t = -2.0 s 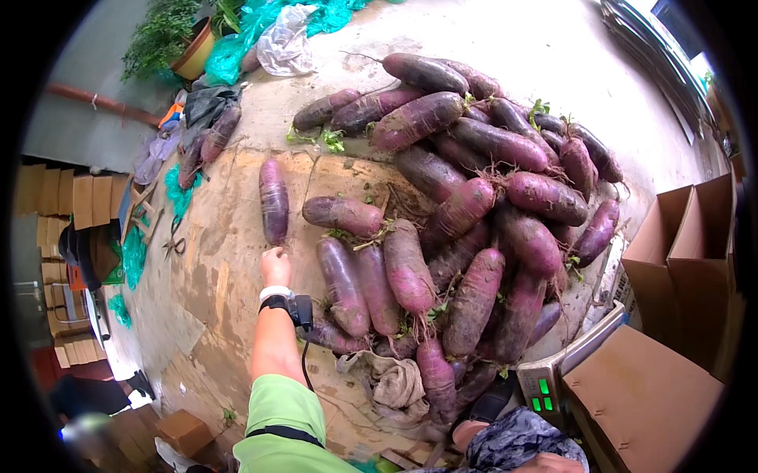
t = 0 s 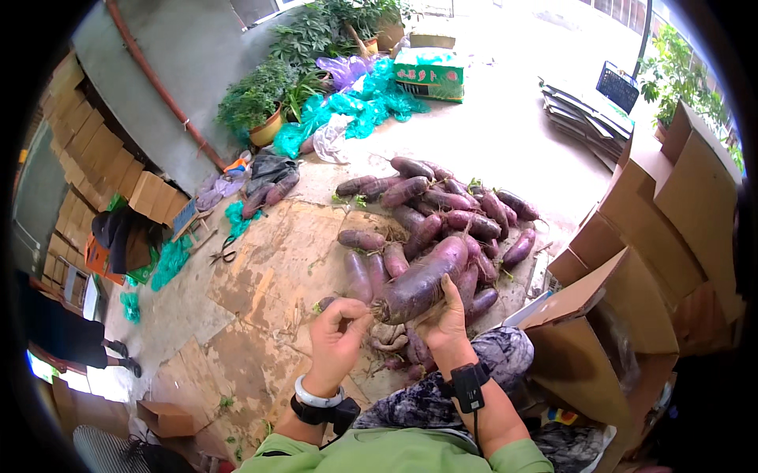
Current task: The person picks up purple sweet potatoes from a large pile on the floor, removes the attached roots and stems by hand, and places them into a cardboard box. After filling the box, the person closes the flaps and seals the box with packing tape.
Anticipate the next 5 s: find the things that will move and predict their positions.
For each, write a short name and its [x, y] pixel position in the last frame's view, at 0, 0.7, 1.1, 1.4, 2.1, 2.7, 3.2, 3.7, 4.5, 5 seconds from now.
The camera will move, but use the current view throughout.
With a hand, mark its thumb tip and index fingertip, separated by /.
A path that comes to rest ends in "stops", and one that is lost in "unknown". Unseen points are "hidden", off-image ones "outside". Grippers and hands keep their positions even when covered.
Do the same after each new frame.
long dark purple sweet potato: [423, 281] [443, 272] [453, 269] [457, 263] [496, 263] [539, 258] [704, 319] [620, 297] [587, 343] hidden
left hand: [368, 316]/[364, 314] [374, 297]/[373, 278] [385, 294]/[386, 288] [383, 293]/[392, 297] [362, 310]/[357, 291] [415, 303]/[420, 299] [585, 308]/[602, 312] [565, 319]/[561, 311] [580, 332]/[575, 320] [575, 352]/[585, 336]
right hand: [447, 275]/[423, 269] [448, 276]/[460, 261] [449, 276]/[472, 258] [464, 269]/[466, 253] [499, 271]/[508, 252] [573, 272]/[566, 242] [689, 349]/[710, 301] [614, 332]/[628, 286] [580, 371]/[580, 336] [577, 355]/[572, 336]

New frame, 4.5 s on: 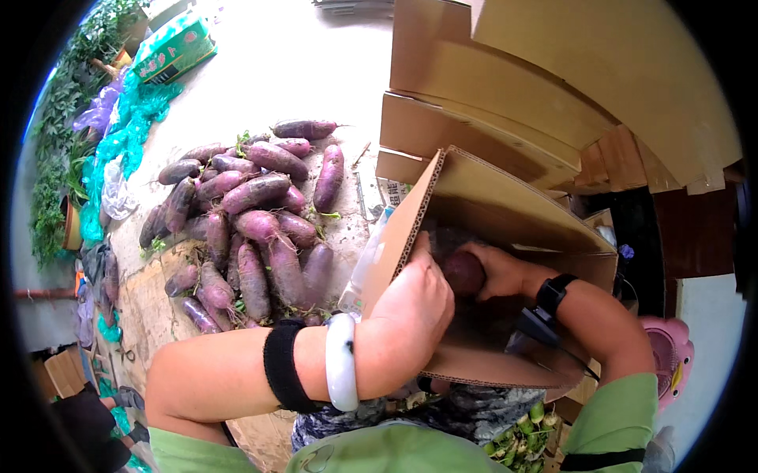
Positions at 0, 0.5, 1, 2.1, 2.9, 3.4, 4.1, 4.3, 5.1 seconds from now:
muddy ridged purple sweet potato: [200, 316] [200, 316] [200, 316] [200, 316] [175, 332] [145, 393] [251, 288] [244, 296] [259, 293]
left hand: [426, 306]/[413, 285] [442, 315]/[450, 279] [510, 273]/[507, 256] [241, 335]/[244, 343] [174, 339]/[178, 343] [126, 388]/[133, 390] [157, 289]/[158, 278] [177, 278]/[165, 251] [246, 344]/[244, 333]
right hand: [475, 299]/[453, 257] [464, 273]/[445, 252] [495, 269]/[474, 246] [331, 391]/[313, 372] [273, 385]/[259, 368] [217, 376]/[183, 326] [245, 310]/[238, 289] [237, 326]/[233, 296] [256, 311]/[247, 306]

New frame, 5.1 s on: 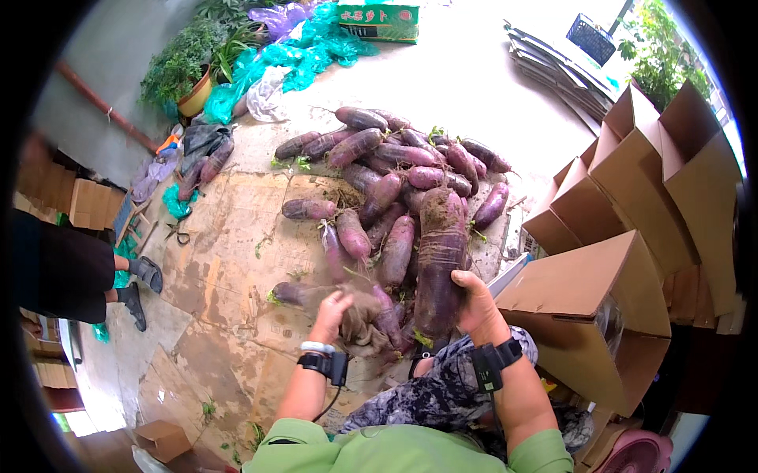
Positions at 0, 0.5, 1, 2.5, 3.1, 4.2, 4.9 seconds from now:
muddy ridged purple sweet potato: [441, 261] [419, 264] [426, 241] [385, 248] [388, 276] [466, 232] [685, 316]
dirty beige rag: [359, 317] [377, 218] [397, 205] [325, 236] [337, 243] [335, 293] [335, 293]
left hand: [352, 299]/[350, 289] [380, 240]/[379, 211] [403, 212]/[411, 202] [334, 236]/[326, 218] [348, 251]/[343, 240] [410, 305]/[417, 312] [559, 288]/[595, 273]
right hand: [453, 273]/[430, 265] [412, 281]/[413, 258] [408, 282]/[432, 254] [388, 285]/[408, 251] [384, 291]/[381, 272] [455, 283]/[479, 232] [681, 374]/[677, 305]

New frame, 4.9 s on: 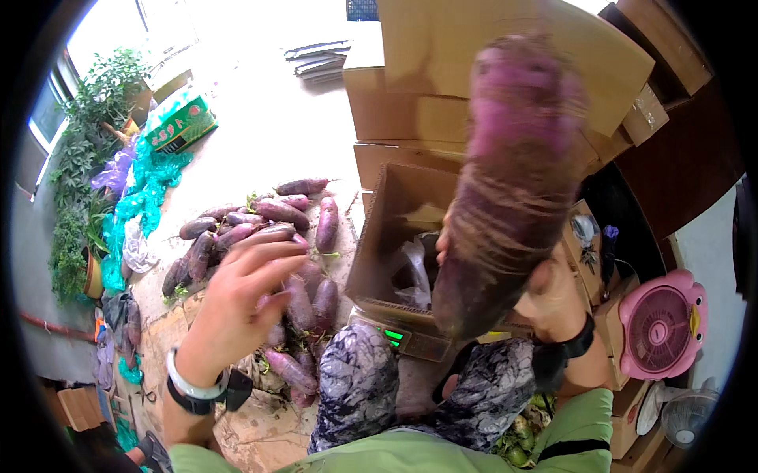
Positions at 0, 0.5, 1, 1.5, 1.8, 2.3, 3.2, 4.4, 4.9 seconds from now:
muddy ridged purple sweet potato: [509, 189] [453, 194] [434, 277] hidden hidden hidden hidden hidden hidden
thick purple sweet potato: hidden hidden hidden hidden hidden hidden [221, 384] [249, 403] [236, 398]
left hand: [280, 300]/[302, 264] [371, 279]/[361, 279] [374, 264]/[365, 265] [435, 295]/[431, 281] [428, 293]/[432, 286] [269, 390]/[249, 381] [277, 406]/[274, 405] [303, 451]/[303, 453] [298, 413]/[287, 411]
right hand: [519, 288]/[476, 192] [465, 252]/[453, 186] [458, 299]/[435, 257] [445, 295]/[425, 265] [466, 272]/[461, 245] [458, 219]/[452, 193] [261, 368]/[256, 359] [276, 366]/[273, 358] [278, 369]/[277, 360]

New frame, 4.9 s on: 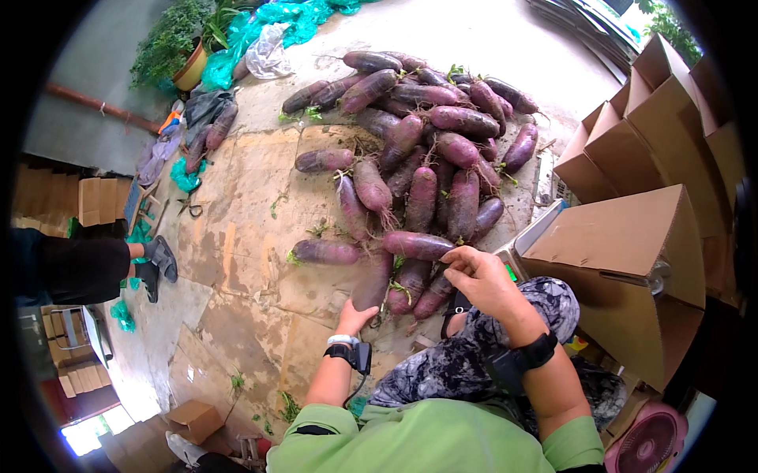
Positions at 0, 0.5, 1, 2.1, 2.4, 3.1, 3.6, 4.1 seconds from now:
thick purple sweet potato: [372, 280] [375, 289] [359, 321] [339, 297] [318, 313] [334, 295] [307, 292] [304, 307]
dirty beige rag: hidden hidden hidden [353, 308] [340, 300] [337, 267] [330, 284] [368, 258]
left hand: [377, 309]/[360, 298] [367, 298]/[370, 300] [360, 341]/[368, 340] [326, 316]/[332, 306] [338, 295]/[349, 282] [346, 254]/[344, 243] [336, 267]/[349, 257] [325, 281]/[351, 264]
right hand: [448, 273]/[447, 261] [408, 283]/[407, 278] [385, 313]/[400, 308] [395, 294]/[399, 273] [386, 306]/[392, 278] [386, 311]/[402, 258] [383, 310]/[385, 252] [373, 308]/[380, 263]

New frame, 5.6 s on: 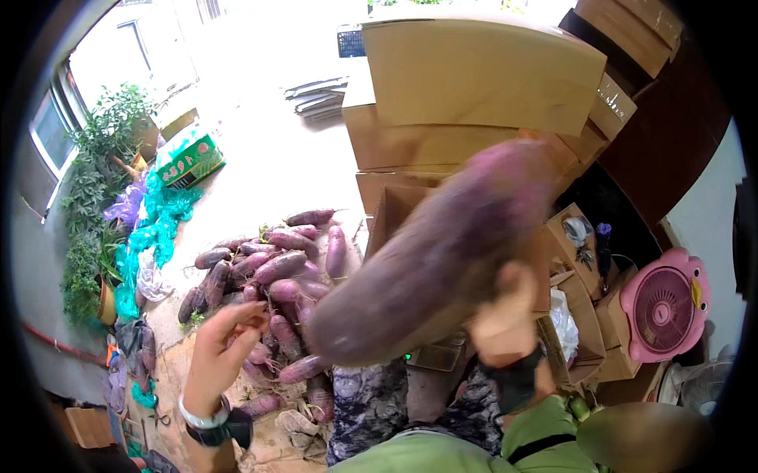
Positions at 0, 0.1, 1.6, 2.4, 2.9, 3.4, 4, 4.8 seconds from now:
thick purple sweet potato: [432, 254] [458, 244] [441, 300] hidden hidden hidden hidden hidden
left hand: [253, 340]/[255, 317] [271, 327]/[276, 299] [395, 288]/[386, 288] [441, 277]/[437, 275] [327, 331]/[327, 321] [261, 352]/[259, 348] [306, 350]/[305, 345] [323, 304]/[324, 304]
right hand: [439, 277]/[403, 229] [531, 246]/[486, 201] [448, 316]/[429, 283] [510, 311]/[502, 310] [502, 285]/[503, 278] [290, 390]/[287, 383] [310, 307]/[310, 305] [294, 329]/[292, 332]

